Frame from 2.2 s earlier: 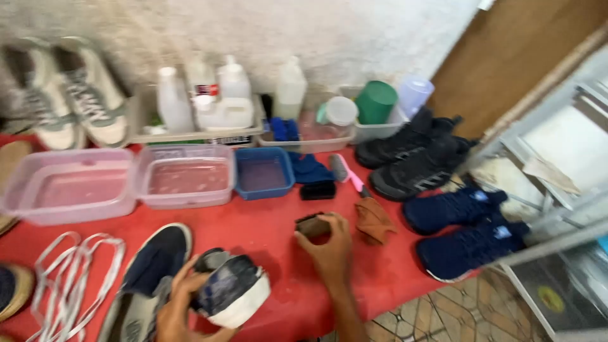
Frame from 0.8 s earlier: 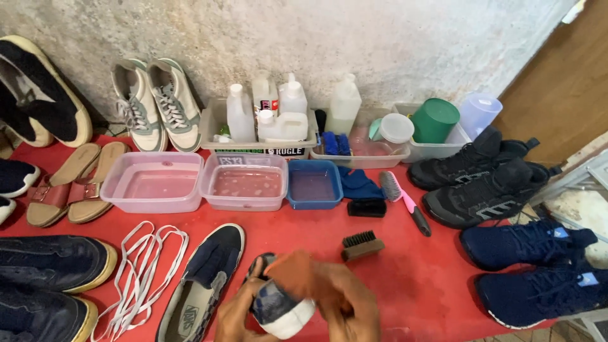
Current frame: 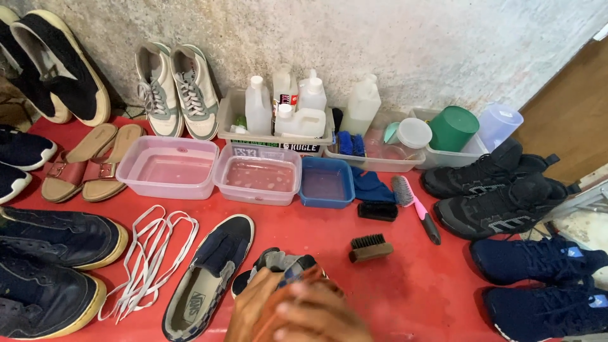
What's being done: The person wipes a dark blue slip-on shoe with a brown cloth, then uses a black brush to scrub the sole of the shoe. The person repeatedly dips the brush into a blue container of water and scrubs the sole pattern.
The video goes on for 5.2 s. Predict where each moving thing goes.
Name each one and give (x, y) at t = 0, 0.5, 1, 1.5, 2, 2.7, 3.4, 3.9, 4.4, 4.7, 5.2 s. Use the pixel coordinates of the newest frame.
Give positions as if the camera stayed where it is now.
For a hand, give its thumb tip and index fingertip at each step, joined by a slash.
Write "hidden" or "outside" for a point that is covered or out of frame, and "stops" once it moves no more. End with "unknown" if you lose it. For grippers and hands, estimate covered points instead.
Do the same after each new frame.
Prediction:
dark blue checkered slip-on shoe: (275, 272) (268, 269) (276, 274) (286, 287) (270, 274) (289, 285) (284, 284) (277, 276) (281, 281) (293, 284) (279, 285)
brown cloth: (290, 299) (286, 302) (304, 302) (335, 273) (304, 304) (353, 271) (347, 277) (305, 302) (330, 290) (344, 280) (316, 304)
left hand: (293, 305)/(300, 277) (285, 301)/(287, 273) (299, 333)/(297, 276) (312, 330)/(304, 287) (304, 321)/(308, 286) (312, 323)/(312, 281) (302, 319)/(303, 269) (304, 324)/(302, 270) (306, 316)/(301, 268) (300, 319)/(294, 268) (310, 330)/(301, 273)
right hand: outside/(284, 332) (284, 332)/(277, 325) (296, 333)/(304, 314) (347, 288)/(338, 257) (297, 320)/(292, 310) (356, 272)/(353, 255) (344, 284)/(342, 255) (291, 319)/(294, 311) (328, 302)/(328, 280) (343, 278)/(343, 254) (337, 286)/(336, 264)

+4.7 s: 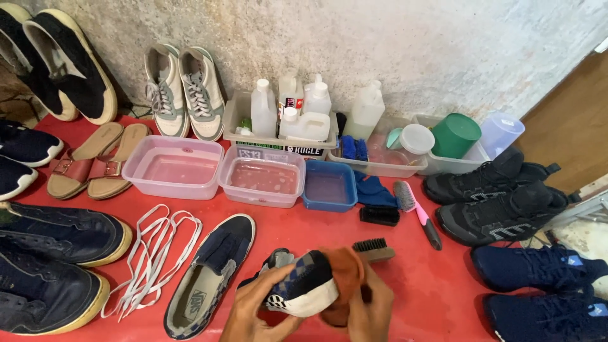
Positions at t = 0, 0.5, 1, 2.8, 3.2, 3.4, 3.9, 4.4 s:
dark blue checkered slip-on shoe: (296, 283) (282, 284) (287, 290) (282, 263) (289, 270) (294, 280) (296, 277) (304, 310)
brown cloth: (346, 280) (318, 303) (330, 305) (315, 290) (319, 287) (350, 292) (309, 305) (456, 263)
left hand: (302, 318)/(297, 268) (312, 328)/(304, 272) (308, 339)/(300, 275) (280, 287)/(269, 247) (293, 298)/(289, 256) (305, 308)/(309, 269) (299, 316)/(302, 260) outside/(307, 305)
right hand: (345, 278)/(345, 255) (339, 286)/(339, 264) (335, 297)/(334, 280) (318, 283)/(321, 270) (327, 303)/(330, 277) (345, 280)/(348, 248) (305, 311)/(308, 297) (489, 254)/(488, 250)

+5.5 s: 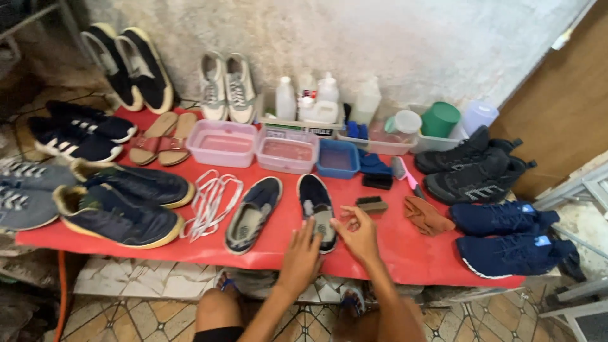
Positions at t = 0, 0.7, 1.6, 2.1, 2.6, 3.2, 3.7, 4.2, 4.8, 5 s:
dark blue checkered slip-on shoe: (315, 209) (315, 214) (311, 214) (311, 227) (315, 218) (292, 196) (306, 191) (344, 171) (311, 179) (310, 178)
dark blue checkered slip-on shoe: (254, 215) (254, 215) (254, 215) (254, 215) (254, 215) (254, 215) (254, 215) (247, 202) (267, 176) (270, 179)
left hand: (319, 255)/(320, 231) (307, 261)/(308, 235) (304, 253)/(304, 223) (296, 231)/(293, 224) (300, 217)/(287, 196) (275, 206)/(268, 198) (280, 202)/(272, 175) (247, 234)/(228, 194) (284, 206)/(250, 188) (288, 209)/(256, 189)
right hand: (333, 224)/(340, 209) (331, 226)/(334, 221) (325, 221)/(329, 217) (322, 230)/(325, 218) (331, 221)/(323, 208) (338, 210)/(332, 191) (349, 202)/(337, 195) (365, 195)/(352, 187) (304, 212)/(337, 207) (302, 214)/(336, 201)

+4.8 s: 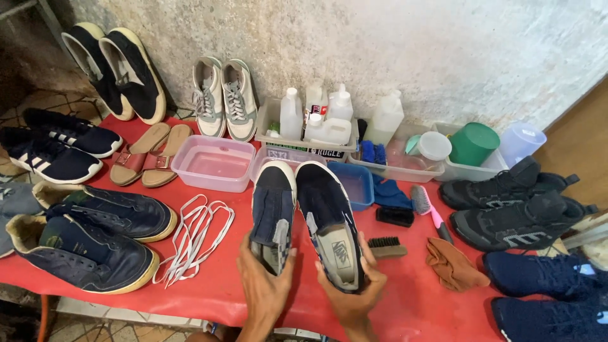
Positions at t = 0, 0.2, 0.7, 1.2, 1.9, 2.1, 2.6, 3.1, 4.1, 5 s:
dark blue checkered slip-on shoe: (329, 225) (327, 225) (324, 224) (321, 223) (314, 228) (322, 226) (334, 232) (337, 226) (271, 248) (240, 252)
dark blue checkered slip-on shoe: (273, 217) (276, 222) (274, 218) (272, 219) (280, 236) (276, 237) (273, 247) (275, 243) (169, 236) (250, 244)
left hand: (294, 255)/(252, 234) (300, 260)/(260, 235) (296, 258)/(258, 231) (293, 259)/(255, 231) (291, 267)/(277, 237) (270, 268)/(265, 237) (254, 275)/(283, 248) (257, 272)/(275, 251) (163, 269)/(174, 235) (236, 281)/(243, 254)
right hand: (320, 265)/(363, 264) (317, 268)/(362, 258) (307, 285)/(324, 279) (304, 284)/(323, 282) (328, 272)/(330, 267) (348, 264)/(336, 249) (367, 269)/(340, 249) (357, 272)/(359, 243) (280, 281)/(294, 273) (303, 266)/(302, 253)

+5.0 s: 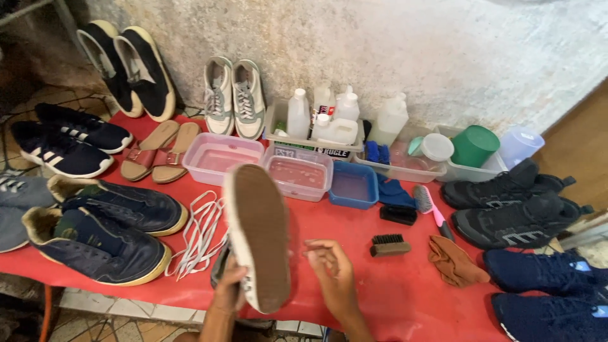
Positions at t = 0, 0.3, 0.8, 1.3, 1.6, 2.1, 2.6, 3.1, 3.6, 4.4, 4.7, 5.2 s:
dark blue checkered slip-on shoe: (257, 237) (309, 241) (336, 249) (329, 257) (329, 257) (326, 258) (322, 260) (330, 258) stops
wooden brush with black bristles: (389, 245) (389, 245) (389, 245) (389, 245) (391, 246) (391, 241) (386, 227) (363, 180) (362, 182) (369, 178) (373, 180) (391, 186)
left hand: (243, 273)/(249, 248) (321, 273)/(296, 222) (325, 269)/(317, 234) (296, 250)/(297, 240) (330, 267)/(314, 239) (342, 307)/(331, 295) (321, 306)/(315, 282) (329, 304)/(320, 276) (323, 300)/(317, 276) (325, 294)/(317, 273) stops
right hand: (310, 257)/(309, 245) (329, 262)/(339, 230) (354, 250)/(347, 240) (370, 244)/(366, 243) (373, 250)/(410, 232) (374, 251)/(403, 232) (371, 234)/(392, 223) (351, 184)/(370, 175) (349, 186)/(367, 175) (354, 181)/(374, 169) (357, 183)/(377, 169) (375, 191)/(399, 174)

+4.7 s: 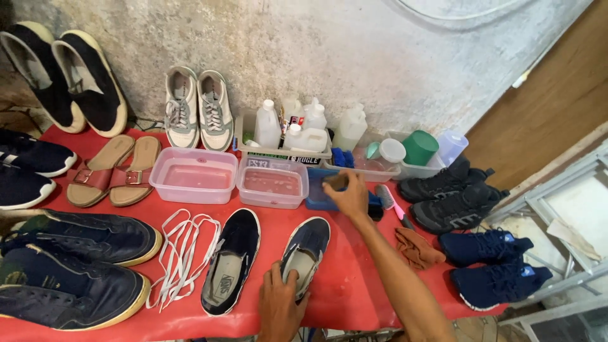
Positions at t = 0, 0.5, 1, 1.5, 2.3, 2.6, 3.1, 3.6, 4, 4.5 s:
dark blue checkered slip-on shoe: (304, 257) (304, 257) (303, 254) (303, 255) (303, 255) (305, 255) (303, 255) (299, 258) (306, 250) (321, 250)
wooden brush with black bristles: (335, 182) (352, 187) (375, 233) (376, 241) (369, 226) (366, 221) stops
black brush: (375, 212) (375, 212) (375, 212) (375, 212) (363, 205) (381, 196) (370, 215) (367, 208) stops
left hand: (305, 295)/(296, 277) (305, 294)/(296, 274) (303, 292)/(295, 273) (303, 295)/(295, 274) (304, 297)/(295, 277) (306, 295)/(296, 276) (303, 296)/(293, 277) (301, 296)/(290, 282) (287, 260)/(272, 250) (313, 280)/(287, 234)
right hand: (324, 187)/(341, 173) (342, 192)/(361, 176) (361, 241)/(390, 224) (364, 252)/(395, 228) (350, 209)/(386, 188) (365, 201)/(405, 182) (361, 228)/(397, 208) (355, 229)/(393, 213) (351, 241)/(351, 221) (356, 231)/(353, 237)

